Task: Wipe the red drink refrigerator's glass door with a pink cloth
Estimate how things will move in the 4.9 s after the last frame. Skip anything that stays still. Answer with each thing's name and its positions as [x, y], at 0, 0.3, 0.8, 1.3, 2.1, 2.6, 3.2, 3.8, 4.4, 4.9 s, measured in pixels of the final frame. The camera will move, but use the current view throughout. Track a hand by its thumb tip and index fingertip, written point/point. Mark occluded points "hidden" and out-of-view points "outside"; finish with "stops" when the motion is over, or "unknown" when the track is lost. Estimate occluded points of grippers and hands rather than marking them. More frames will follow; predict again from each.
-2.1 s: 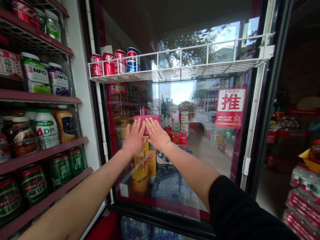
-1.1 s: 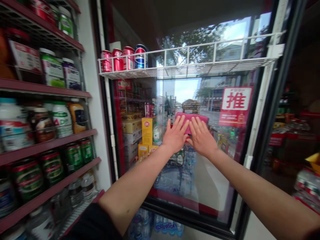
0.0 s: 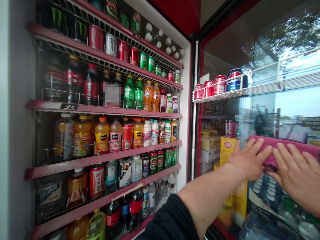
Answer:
pink cloth: [283, 152] [284, 152] [286, 153] outside outside outside outside hidden hidden outside
left hand: [268, 165]/[271, 147] [269, 165]/[271, 147] [275, 166]/[275, 148] [305, 176]/[312, 152] outside outside outside unknown
right hand: [278, 176]/[276, 149] [278, 177]/[277, 149] [284, 178]/[282, 150] [312, 181]/[315, 154] outside outside outside unknown

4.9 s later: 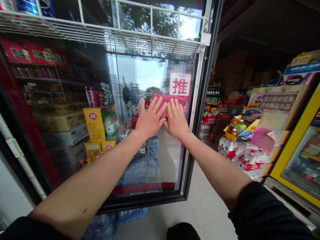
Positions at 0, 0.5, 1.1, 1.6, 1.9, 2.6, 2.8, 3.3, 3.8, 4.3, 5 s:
pink cloth: [169, 106] [161, 132] [147, 120] [141, 116] [138, 140] [121, 107] [119, 106] [114, 137] [95, 122] [86, 110] [81, 146]
left hand: [165, 120]/[167, 104] [159, 146]/[158, 132] [144, 135]/[143, 118] [137, 133]/[137, 115] [133, 157]/[134, 140] [118, 126]/[116, 106] [114, 126]/[112, 106] [111, 156]/[108, 138] [96, 142]/[89, 121] [86, 131]/[76, 109] [80, 164]/[72, 145]
right hand: [165, 121]/[167, 104] [158, 147]/[158, 132] [145, 135]/[145, 118] [136, 133]/[138, 115] [133, 150]/[134, 139] [120, 114]/[114, 105] [119, 118]/[112, 106] [114, 155]/[108, 140] [98, 135]/[90, 122] [86, 127]/[76, 110] [79, 163]/[71, 148]

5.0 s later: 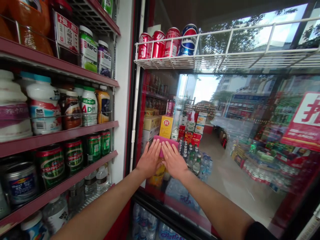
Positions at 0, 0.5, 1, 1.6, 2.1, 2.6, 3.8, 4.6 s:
pink cloth: [166, 146] [153, 118] [147, 120] [145, 139] [160, 143] [186, 152] [254, 171] [220, 149]
left hand: [163, 161]/[161, 143] [149, 134]/[148, 116] [142, 138]/[142, 119] [141, 155]/[141, 137] [158, 160]/[156, 142] [186, 171]/[182, 149] [242, 188]/[247, 167] [219, 171]/[215, 147]
right hand: [162, 160]/[160, 146] [150, 131]/[148, 117] [142, 133]/[141, 119] [140, 153]/[138, 139] [157, 158]/[156, 143] [184, 167]/[182, 151] [248, 186]/[245, 168] [221, 162]/[217, 148]

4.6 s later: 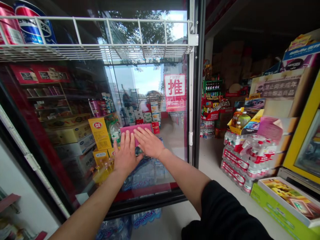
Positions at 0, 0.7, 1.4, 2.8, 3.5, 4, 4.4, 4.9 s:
pink cloth: [137, 134] [176, 136] [173, 107] [168, 127] [162, 114] [161, 135] [154, 133] [140, 99]
left hand: [141, 151]/[133, 134] [175, 154]/[172, 134] [174, 127]/[171, 106] [171, 145]/[169, 127] [160, 127]/[160, 113] [159, 150]/[158, 136] [153, 149]/[151, 133] [135, 112]/[135, 98]
right hand: [138, 144]/[133, 135] [179, 143]/[172, 135] [177, 113]/[171, 106] [172, 137]/[170, 124] [162, 125]/[160, 111] [161, 146]/[158, 134] [155, 144]/[152, 132] [141, 111]/[137, 98]

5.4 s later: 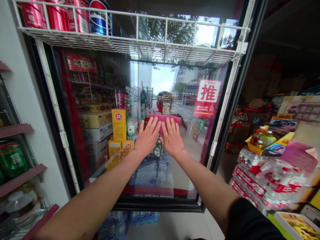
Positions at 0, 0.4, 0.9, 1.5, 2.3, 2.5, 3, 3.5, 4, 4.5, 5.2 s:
pink cloth: [165, 124] [159, 145] [153, 130] [147, 111] [137, 152] [135, 148] [124, 103] [122, 120] [117, 145] [105, 125] [97, 131]
left hand: [157, 134]/[161, 122] [153, 156]/[155, 144] [149, 143]/[149, 128] [142, 129]/[141, 110] [135, 169]/[133, 150] [130, 164]/[130, 146] [120, 125]/[118, 101] [118, 143]/[115, 119] [111, 166]/[111, 145] [100, 146]/[99, 123] [93, 153]/[90, 129]
right hand: [160, 137]/[161, 123] [154, 158]/[155, 144] [151, 143]/[150, 128] [142, 126]/[142, 110] [135, 165]/[134, 150] [133, 161]/[132, 146] [121, 117]/[119, 100] [117, 135]/[116, 118] [113, 161]/[112, 144] [102, 140]/[100, 123] [95, 146]/[90, 129]

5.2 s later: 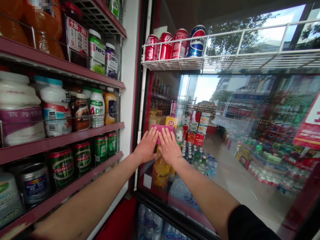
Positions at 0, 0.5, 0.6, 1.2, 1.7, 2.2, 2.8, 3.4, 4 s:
pink cloth: [162, 134] [166, 137] [171, 128] [158, 109] [151, 121] [149, 133] [150, 143] [172, 155] [210, 164]
left hand: [157, 153]/[159, 132] [160, 154]/[163, 135] [161, 146]/[166, 127] [150, 128]/[153, 107] [146, 137]/[147, 120] [146, 149]/[146, 132] [151, 159]/[148, 141] [173, 174]/[169, 153] [212, 185]/[209, 161]
right hand: [159, 147]/[159, 132] [162, 150]/[163, 135] [164, 141]/[168, 127] [152, 119]/[153, 106] [147, 131]/[146, 120] [146, 144]/[145, 132] [152, 153]/[147, 142] [174, 167]/[169, 154] [210, 179]/[208, 163]

